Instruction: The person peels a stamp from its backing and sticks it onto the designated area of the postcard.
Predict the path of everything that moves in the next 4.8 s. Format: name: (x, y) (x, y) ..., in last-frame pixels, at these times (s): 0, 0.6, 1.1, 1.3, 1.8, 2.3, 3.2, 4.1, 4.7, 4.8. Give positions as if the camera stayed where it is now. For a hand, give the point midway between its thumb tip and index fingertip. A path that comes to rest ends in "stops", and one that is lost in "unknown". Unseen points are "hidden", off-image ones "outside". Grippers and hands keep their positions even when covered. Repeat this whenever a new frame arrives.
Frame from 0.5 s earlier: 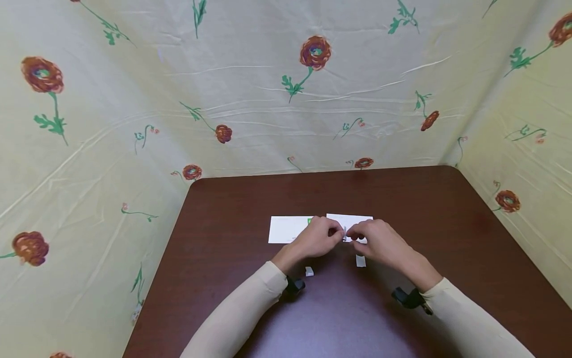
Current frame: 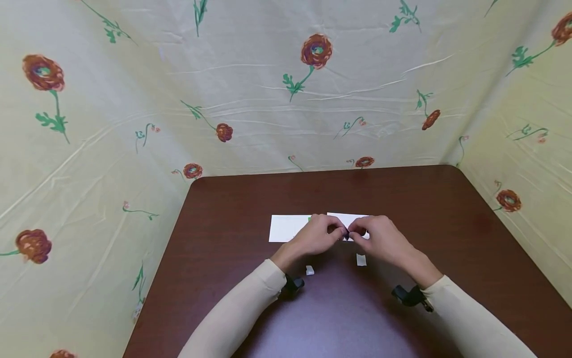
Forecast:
blue stamp: (347, 235) (351, 228) (360, 216) (364, 213) (369, 206) (369, 210) (367, 219) stops
left hand: (335, 232) (337, 222) (346, 212) (350, 209) (356, 202) (356, 207) (355, 215) stops
right hand: (341, 234) (347, 226) (356, 213) (359, 210) (365, 205) (365, 208) (364, 217) stops

